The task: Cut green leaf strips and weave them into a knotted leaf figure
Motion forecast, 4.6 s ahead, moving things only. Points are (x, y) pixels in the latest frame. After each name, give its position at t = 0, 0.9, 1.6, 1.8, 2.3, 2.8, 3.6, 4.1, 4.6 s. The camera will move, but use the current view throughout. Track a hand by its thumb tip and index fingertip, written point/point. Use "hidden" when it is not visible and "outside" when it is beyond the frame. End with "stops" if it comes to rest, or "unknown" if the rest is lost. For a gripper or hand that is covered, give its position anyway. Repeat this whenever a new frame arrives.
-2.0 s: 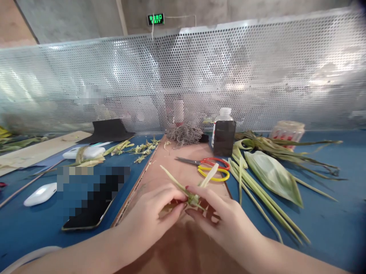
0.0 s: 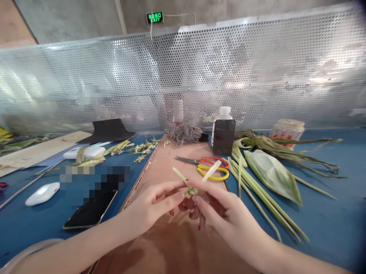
knotted green leaf figure: (192, 192) (189, 211) (193, 209) (197, 215) (188, 207) (182, 207) (185, 208) (183, 200) (181, 193)
left hand: (185, 194)/(194, 186) (181, 192)/(181, 210) (185, 201)/(184, 213) (186, 205)/(180, 222) (177, 190)/(175, 210) (175, 187)/(186, 202) (186, 213)/(194, 207) (188, 204)/(188, 205) (180, 192)/(191, 191)
right hand: (194, 202)/(184, 186) (183, 220)/(181, 220) (185, 221)/(189, 212) (188, 222)/(190, 225) (190, 219)/(184, 206) (201, 216)/(190, 219) (197, 223)/(191, 228) (201, 231)/(182, 218) (205, 212)/(191, 205)

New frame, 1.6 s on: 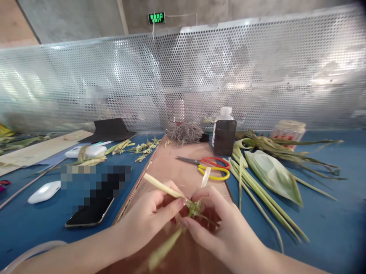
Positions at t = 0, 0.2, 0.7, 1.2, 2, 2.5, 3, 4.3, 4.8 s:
knotted green leaf figure: (194, 209) (198, 214) (189, 206) (184, 206) (186, 207) (184, 199) (182, 192) (189, 203) (190, 199)
left hand: (186, 200)/(185, 212) (188, 204)/(181, 221) (178, 189)/(176, 209) (176, 186)/(187, 201) (188, 212)/(195, 207) (189, 203)/(190, 204) (181, 191)/(192, 191) (188, 212)/(188, 205) (179, 194)/(174, 211)
right hand: (186, 220)/(190, 211) (190, 221)/(191, 224) (191, 218)/(185, 205) (202, 216)/(191, 218) (198, 222)/(192, 227) (202, 230)/(183, 217) (206, 211)/(192, 204) (204, 223)/(196, 226) (203, 214)/(193, 208)

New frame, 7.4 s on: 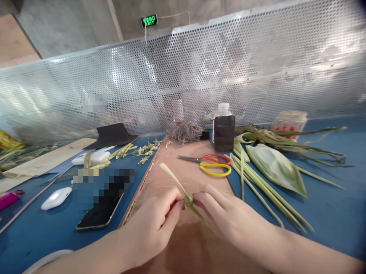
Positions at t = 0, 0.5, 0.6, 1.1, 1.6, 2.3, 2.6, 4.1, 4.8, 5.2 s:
knotted green leaf figure: (189, 201) (191, 203) (191, 202) (191, 195) (191, 200) (192, 200) (193, 206) (195, 199) (194, 199) (194, 196)
left hand: (184, 205)/(185, 215) (179, 209)/(185, 212) (180, 208)/(186, 210) (193, 204)/(195, 203) (191, 206)/(189, 212) (181, 204)/(184, 207) (181, 208)/(183, 214) (189, 213)/(186, 219) (185, 211)/(182, 210) (182, 199)/(186, 205)
right hand: (202, 207)/(198, 212) (205, 212)/(203, 216) (205, 212)/(203, 217) (199, 204)/(196, 212) (205, 195)/(195, 186) (213, 208)/(204, 214) (213, 214)/(207, 222) (209, 206)/(198, 199) (208, 210)/(199, 202) (205, 203)/(201, 211)

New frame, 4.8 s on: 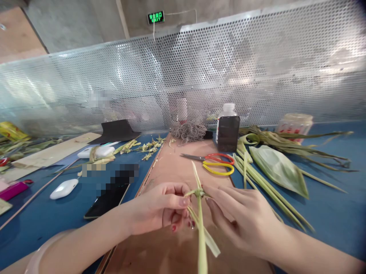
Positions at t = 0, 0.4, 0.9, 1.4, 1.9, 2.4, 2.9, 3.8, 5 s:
knotted green leaf figure: (199, 193) (199, 191) (199, 187) (197, 190) (200, 187) (195, 198) (197, 202) (199, 195) (199, 191)
left hand: (191, 204)/(187, 204) (188, 193)/(191, 199) (184, 184)/(188, 196) (193, 193)/(196, 209) (189, 191)/(195, 204) (203, 208)/(200, 217) (205, 213)/(197, 231) (198, 200)/(201, 206) (187, 186)/(194, 206)
right hand: (212, 204)/(204, 197) (209, 199)/(204, 206) (207, 190)/(204, 204) (211, 196)/(199, 188) (215, 196)/(204, 182) (206, 202)/(205, 209) (203, 191)/(202, 201) (202, 198)/(200, 198) (212, 200)/(204, 201)

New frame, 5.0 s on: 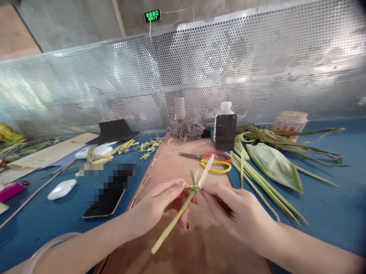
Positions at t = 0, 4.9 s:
knotted green leaf figure: (196, 188) (186, 175)
left hand: (184, 183)/(191, 203) (187, 191)/(183, 197)

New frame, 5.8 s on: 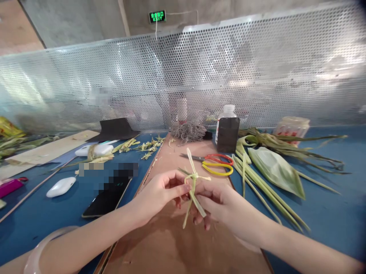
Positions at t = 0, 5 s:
knotted green leaf figure: (194, 178) (187, 168)

